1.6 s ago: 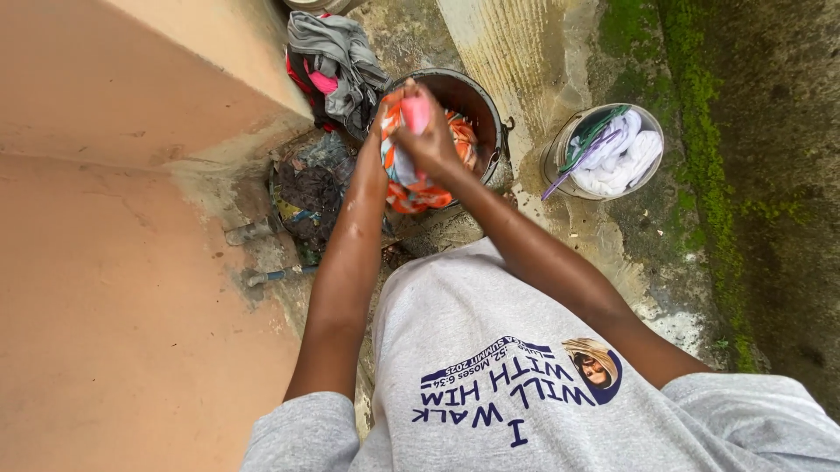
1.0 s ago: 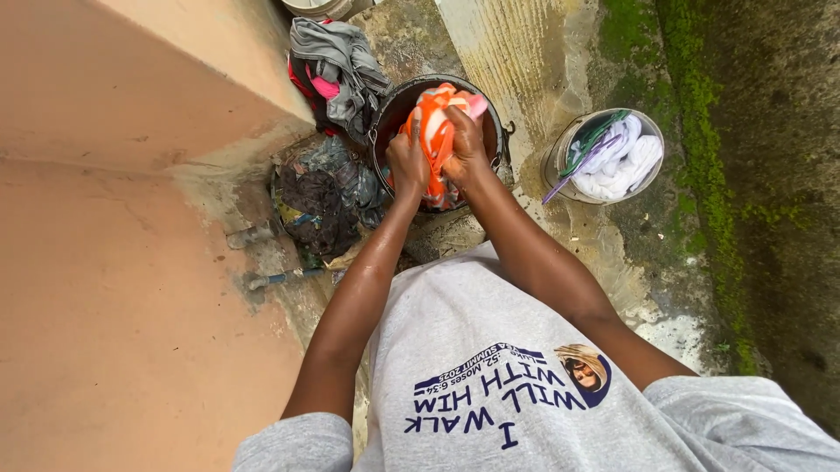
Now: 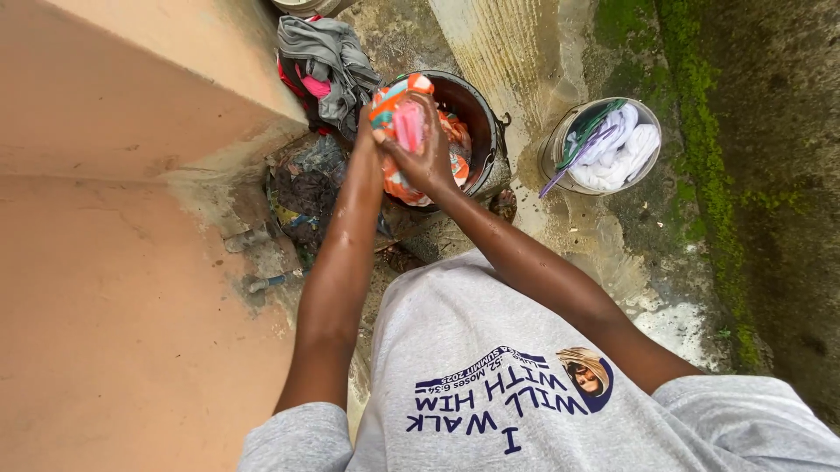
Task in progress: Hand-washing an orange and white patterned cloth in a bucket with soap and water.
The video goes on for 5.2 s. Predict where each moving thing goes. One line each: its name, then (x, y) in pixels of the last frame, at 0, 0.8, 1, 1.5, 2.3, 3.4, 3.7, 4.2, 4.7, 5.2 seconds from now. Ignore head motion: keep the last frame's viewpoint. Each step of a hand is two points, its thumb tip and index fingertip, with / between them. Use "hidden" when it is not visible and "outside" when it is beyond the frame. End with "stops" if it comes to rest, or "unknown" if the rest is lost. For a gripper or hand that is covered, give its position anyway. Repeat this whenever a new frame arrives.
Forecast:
orange and white patterned cloth: (413, 151) (418, 149) (431, 141) (409, 150) (432, 152) (420, 158) (428, 161) (441, 172) (424, 177) (425, 158)
pink soap bar: (409, 127) (452, 123) (466, 104) (428, 135) hidden (424, 135) (454, 111) (467, 130) (431, 148) (455, 113)
left hand: (385, 89)/(405, 90) (410, 114)/(408, 110) (419, 122)/(423, 142) (393, 130)/(390, 126) (426, 142)/(429, 164) (402, 116)/(400, 122) (401, 132)/(412, 148) (426, 156)/(429, 166) (397, 137)/(400, 137) (388, 125)/(404, 135)
right hand: (380, 134)/(411, 96) (437, 105)/(445, 108) (447, 99)/(438, 97) (405, 122)/(421, 119) (437, 114)/(431, 119) (401, 136)/(436, 117) (429, 122)/(433, 110) (439, 133)/(447, 139) (408, 146)/(424, 128) (424, 137)/(438, 111)

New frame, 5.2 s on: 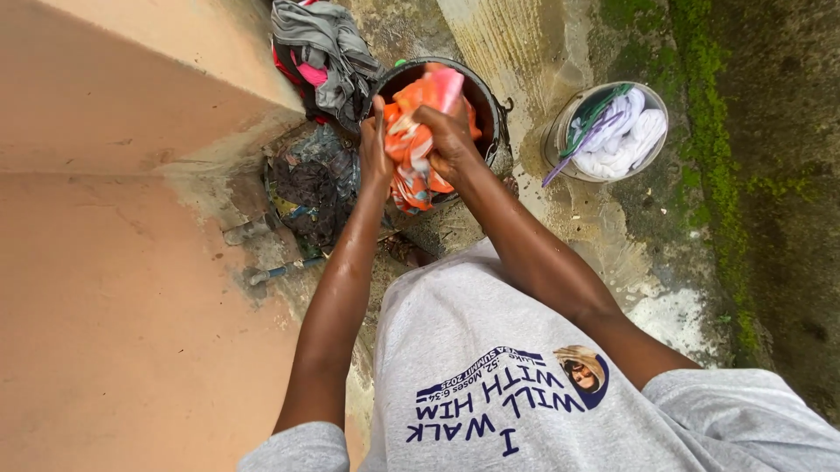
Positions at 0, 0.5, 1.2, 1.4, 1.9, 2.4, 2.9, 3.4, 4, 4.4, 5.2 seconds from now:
orange and white patterned cloth: (416, 138) (413, 151) (418, 139) (415, 128) (431, 126) (429, 131) (420, 106) (455, 72) (447, 110) (445, 101) (418, 94)
pink soap bar: (446, 89) (451, 121) (464, 123) (431, 145) (431, 176) (425, 178) (443, 89) outside (486, 87) (508, 91) (458, 113)
left hand: (377, 103)/(395, 114) (391, 99)/(399, 93) (410, 162)/(389, 130) (417, 194)/(409, 176) (408, 181)/(403, 168) (406, 195)/(400, 184) (412, 146)/(379, 118) (453, 152)/(430, 135) (422, 165)/(422, 158) (424, 151)/(424, 148) (403, 54)/(400, 55)
right hand: (414, 115)/(429, 88) (432, 106)/(434, 112) (439, 112)/(450, 93) (423, 161)/(422, 137) (428, 195)/(426, 172) (426, 196)/(419, 172) (417, 96)/(417, 72) outside (448, 92)/(457, 60) (468, 94)/(477, 74) (427, 113)/(426, 91)

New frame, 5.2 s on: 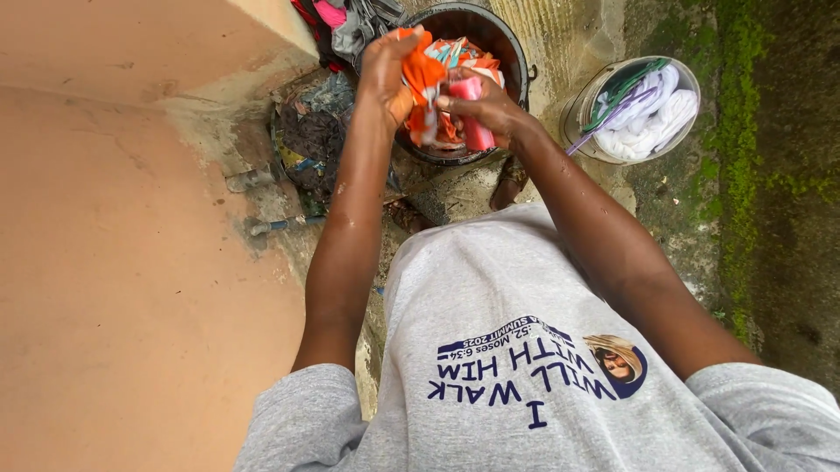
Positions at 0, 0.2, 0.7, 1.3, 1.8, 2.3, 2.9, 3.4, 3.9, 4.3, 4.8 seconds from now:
orange and white patterned cloth: (433, 85) (426, 69) (448, 88) (449, 90) (444, 116) (443, 105) (449, 113) (440, 97) (435, 84) (441, 73) (444, 94)
pink soap bar: (471, 111) (473, 101) (502, 41) (510, 49) (493, 85) (463, 114) (460, 114) (458, 114) (445, 105) (445, 100) (460, 74)
left hand: (422, 41)/(419, 41) (404, 4)/outside (444, 61)/(432, 28) (414, 80)/(416, 63) (425, 116)/(428, 85) (450, 158)/(440, 114) (438, 151)/(443, 121) (441, 120)/(445, 121) (427, 113)/(430, 117) (422, 104)/(427, 107) (424, 83)/(441, 103)
right hand: (439, 108)/(441, 84) (444, 95)/(440, 55) (470, 17)/outside (486, 28)/outside (473, 92)/(496, 72) (455, 120)/(470, 96) (458, 128)/(477, 101) (440, 122)/(465, 103) (434, 109)/(432, 104) (423, 97)/(443, 86) (430, 89)/(428, 74)

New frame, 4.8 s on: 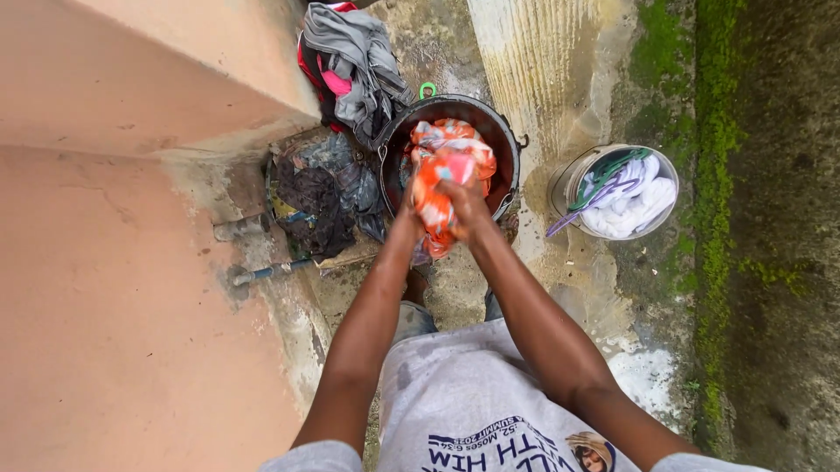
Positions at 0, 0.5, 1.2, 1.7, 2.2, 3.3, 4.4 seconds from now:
orange and white patterned cloth: (444, 177) (447, 155) (437, 155) (445, 155) (444, 158) (443, 157) (433, 147)
pink soap bar: (461, 168) (462, 166) (464, 163) (431, 150) (473, 122) (478, 145) (466, 97)
left hand: (425, 159)/(440, 179) (450, 154)/(443, 155) (429, 139)/(426, 135) (417, 118)/(430, 117) (433, 149)/(432, 149) (433, 125)/(442, 122) (411, 105)/(428, 105)
right hand: (431, 181)/(429, 164) (477, 113)/(461, 126) (441, 143)/(445, 152) (408, 160)/(430, 127) (465, 123)/(452, 121) (465, 119)/(458, 122) (438, 117)/(456, 91)

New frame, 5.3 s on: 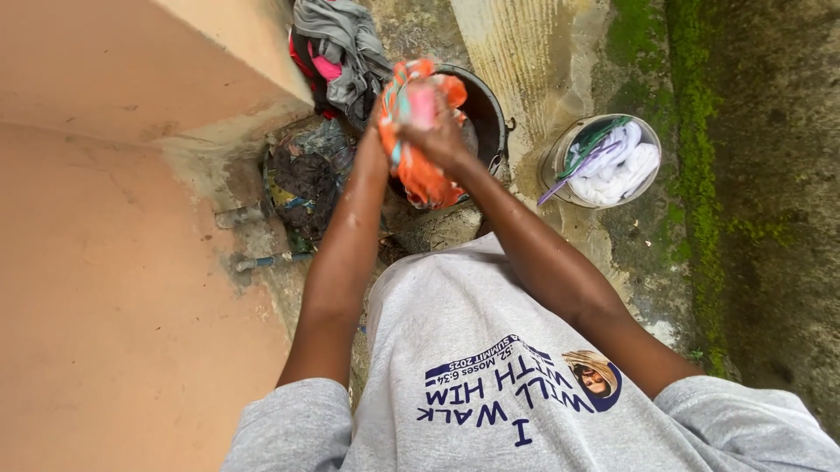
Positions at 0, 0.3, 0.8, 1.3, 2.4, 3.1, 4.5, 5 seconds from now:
orange and white patterned cloth: (417, 142) (432, 120) (421, 122) (425, 146) (431, 136) (426, 137) (435, 145) (426, 148)
pink soap bar: (421, 108) (471, 108) (434, 113) (423, 114) (439, 117) (456, 100) (457, 106) (440, 115)
left hand: (391, 65)/(422, 69) (420, 95)/(430, 97) (404, 82)/(412, 92) (400, 75)/(409, 85) (396, 84)/(412, 86) (400, 110)/(413, 115) (425, 129)/(425, 127) (405, 108)/(402, 110)
right hand: (399, 123)/(415, 86) (446, 91)/(445, 92) (408, 106)/(435, 90) (401, 114)/(439, 83) (421, 88)/(434, 85) (425, 97)/(436, 84) (438, 106)/(435, 101) (412, 105)/(435, 97)

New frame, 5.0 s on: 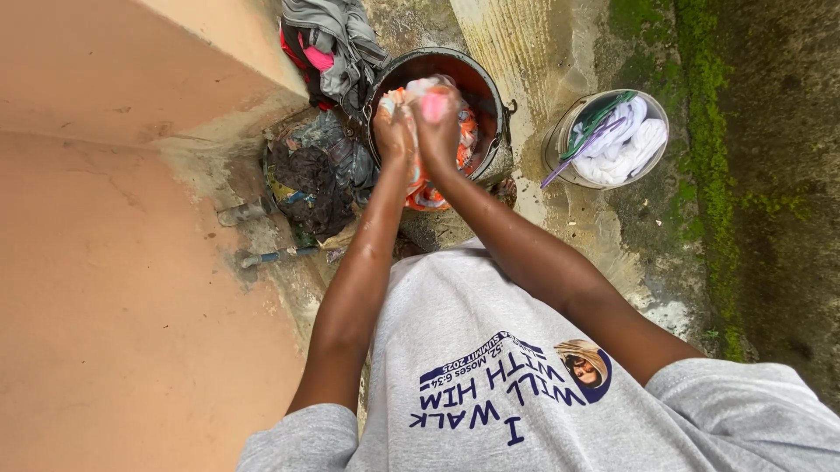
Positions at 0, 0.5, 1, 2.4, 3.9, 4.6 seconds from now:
pink soap bar: (434, 108) (408, 94) (460, 107) (457, 112) (434, 117) (450, 102)
left hand: (399, 102)/(396, 104) (370, 92)/(394, 107) (418, 114)/(425, 120) (416, 108)/(410, 105) (396, 93)/(409, 98) (408, 88)/(407, 87)
right hand: (405, 99)/(429, 89) (382, 118)/(389, 87) (429, 99)/(435, 104) (428, 98)/(437, 101) (406, 101)/(429, 97) (421, 87)/(445, 81)

